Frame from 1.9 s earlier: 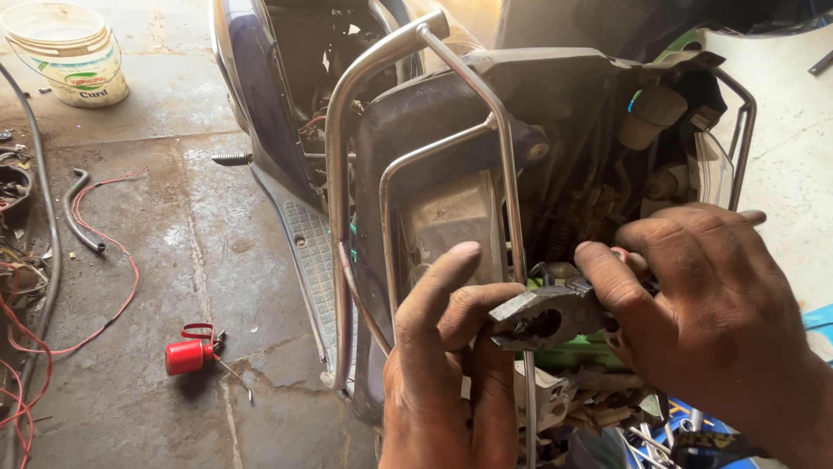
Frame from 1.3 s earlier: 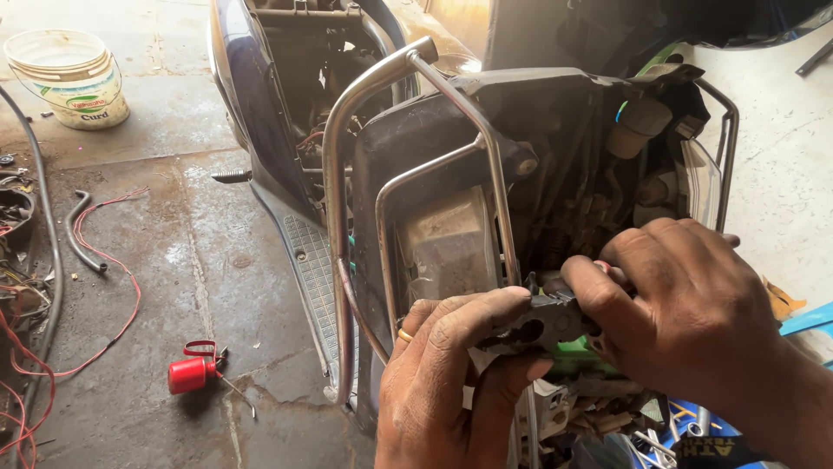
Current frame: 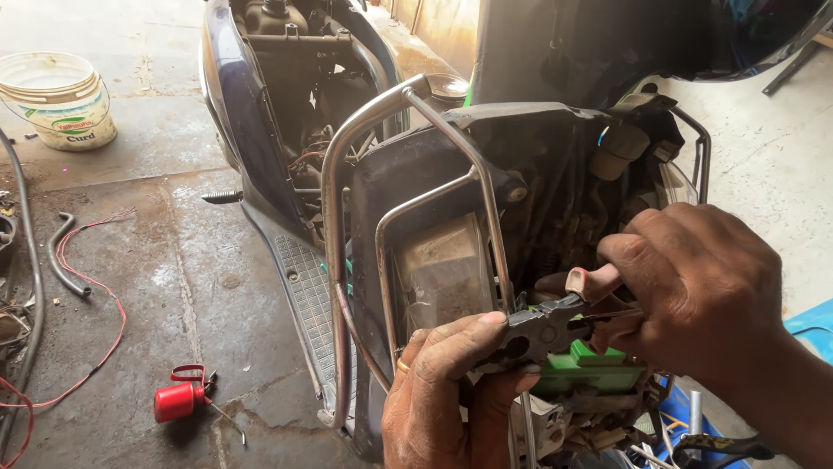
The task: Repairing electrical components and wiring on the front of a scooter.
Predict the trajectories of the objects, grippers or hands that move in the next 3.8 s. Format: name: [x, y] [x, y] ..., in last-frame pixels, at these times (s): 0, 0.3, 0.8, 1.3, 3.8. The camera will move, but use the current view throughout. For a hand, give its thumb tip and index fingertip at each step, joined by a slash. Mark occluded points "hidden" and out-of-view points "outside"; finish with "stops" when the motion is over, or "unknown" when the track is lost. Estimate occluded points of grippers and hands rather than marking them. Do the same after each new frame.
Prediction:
pliers with worn red handles: [562, 324] [557, 324] [556, 323] [610, 395] hidden
left hand: [527, 363]/[498, 320] [525, 361]/[498, 321] [531, 362]/[498, 319] [530, 372]/[518, 317] [547, 377]/[535, 357]
right hand: [569, 280]/[618, 253] [581, 259]/[614, 259] [573, 282]/[615, 271] [629, 414]/[646, 362] unknown

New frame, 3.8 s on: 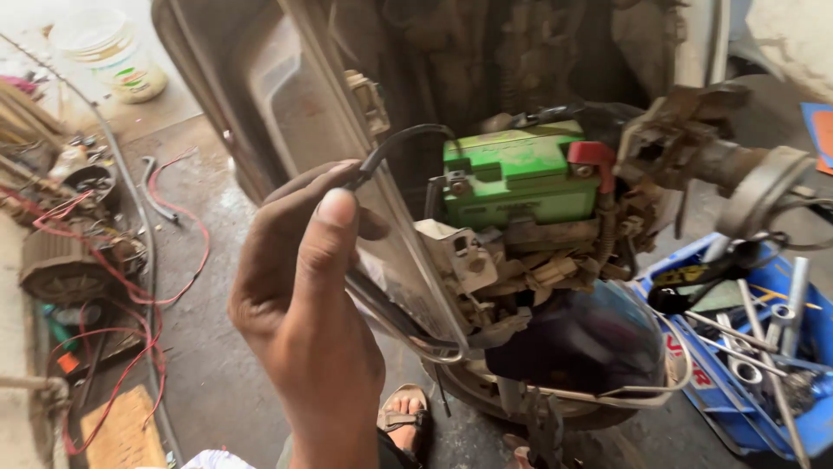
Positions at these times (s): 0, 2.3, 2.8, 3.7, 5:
pliers with worn red handles: hidden hidden outside [768, 326] [802, 206]
black sleeved wire: [388, 143] [547, 133] [516, 138] [539, 145] [459, 128]
left hand: [336, 209]/[339, 190] [659, 215]/[674, 184] [610, 218]/[624, 189] [563, 231]/[597, 194] [495, 253]/[496, 175]

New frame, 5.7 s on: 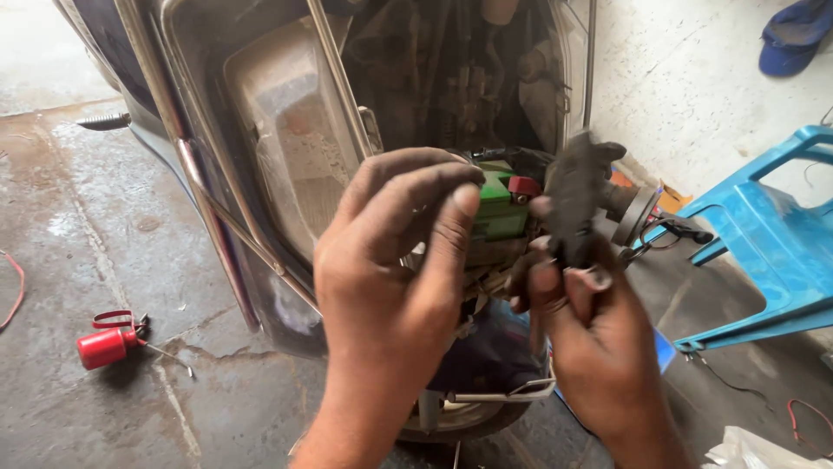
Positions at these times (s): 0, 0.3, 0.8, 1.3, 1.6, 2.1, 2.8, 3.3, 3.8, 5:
pliers with worn red handles: [573, 234] [519, 273] [513, 289] [502, 299] [517, 280] [492, 348] [498, 308] [481, 321] [475, 318] [474, 329]
black sleeved wire: [471, 162] [477, 155] [478, 161] [473, 169] [474, 172] [474, 170] [473, 169] [485, 178] stops
left hand: [470, 188]/[468, 171] [466, 184]/[470, 168] [476, 200]/[486, 181] [469, 208]/[472, 192] [463, 201]/[464, 195] [450, 190]/[453, 180] [495, 219]/[493, 203] [497, 230]/[498, 209] [494, 227]/[489, 210] [503, 228]/[502, 216]
right hand: [535, 271]/[534, 231] [503, 309]/[493, 275] [520, 328]/[495, 327] [499, 336]/[470, 333] [505, 312]/[495, 275] [525, 360]/[503, 324] [496, 351]/[471, 332] [474, 353]/[454, 326] [463, 353]/[443, 330] [458, 345]/[437, 316]

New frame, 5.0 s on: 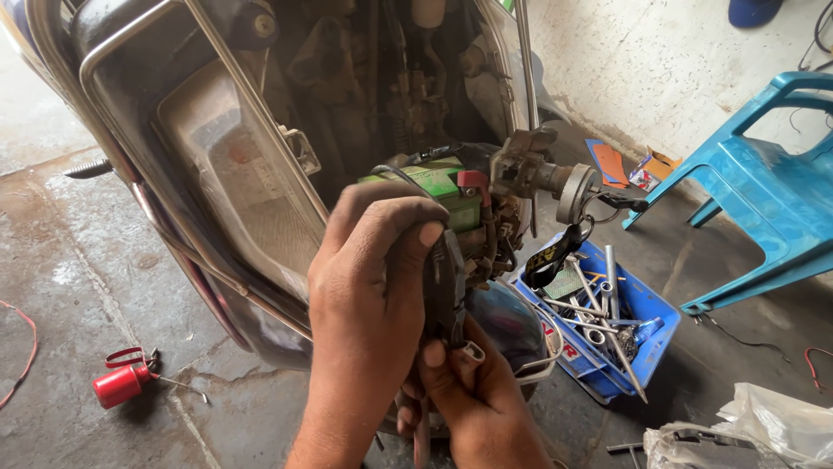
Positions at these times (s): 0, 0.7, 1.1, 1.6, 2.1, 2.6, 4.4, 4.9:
pliers with worn red handles: [445, 323] [492, 308] [496, 321] [482, 313] [494, 311] [511, 305] hidden hidden
black sleeved wire: [409, 180] [407, 182] [415, 185] [406, 181] [413, 182] [417, 186] [402, 165] [388, 172]
left hand: [432, 223]/[431, 212] [445, 242]/[440, 237] [465, 249]/[459, 235] [455, 231]/[447, 222] [459, 230]/[455, 233] [469, 228]/[460, 234] [481, 237]/[476, 213] [466, 239]/[468, 223]
right hand: [427, 341]/[410, 314] [487, 339]/[487, 296] [482, 354]/[476, 327] [468, 349]/[454, 323] [489, 351]/[485, 304] [512, 343]/[491, 311] unknown

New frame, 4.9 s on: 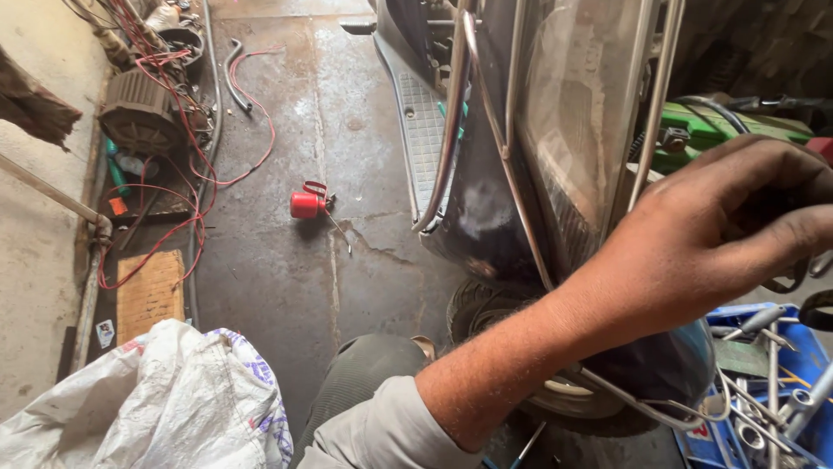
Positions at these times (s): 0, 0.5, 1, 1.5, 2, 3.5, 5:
pliers with worn red handles: hidden hidden [689, 351] [747, 359] [737, 356] [719, 348] [699, 425]
black sleeved wire: [731, 120] [770, 140] [795, 143] [776, 143] [758, 142] [832, 146] outside
left hand: [812, 235]/[800, 221] outside/[821, 240] outside outside outside [829, 233]/outside [819, 214]/outside

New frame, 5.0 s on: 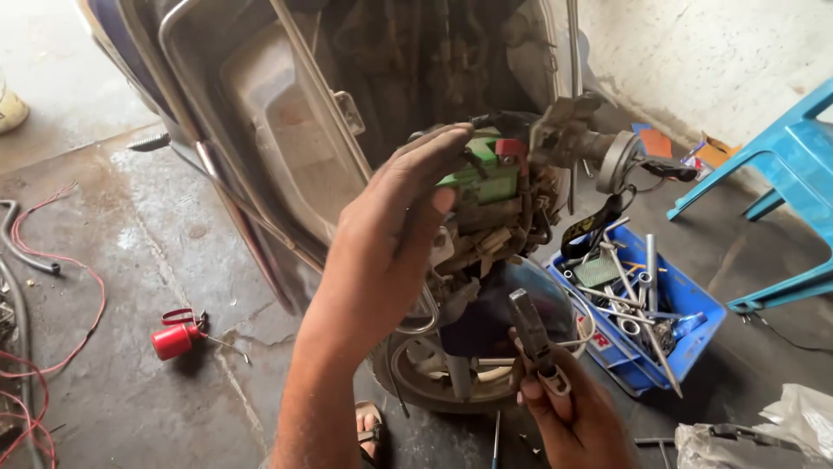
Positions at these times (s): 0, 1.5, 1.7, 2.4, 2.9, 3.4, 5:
pliers with worn red handles: [539, 352] [541, 172] [536, 170] [538, 147] [533, 147] [574, 125] hidden
black sleeved wire: [471, 159] [455, 178] [452, 174] hidden hidden [484, 150] [402, 129]
left hand: [466, 198]/[468, 141] [444, 144]/[444, 115] [440, 144]/[446, 115] [415, 160]/[449, 114] [418, 169]/[446, 114] [456, 154]/[451, 110] [436, 185]/[471, 166]
right hand: [526, 378]/[524, 340] [582, 151]/[595, 41] [578, 142]/[592, 28] [591, 119]/[591, 9] [587, 131]/[577, 13] [634, 114]/outside unknown

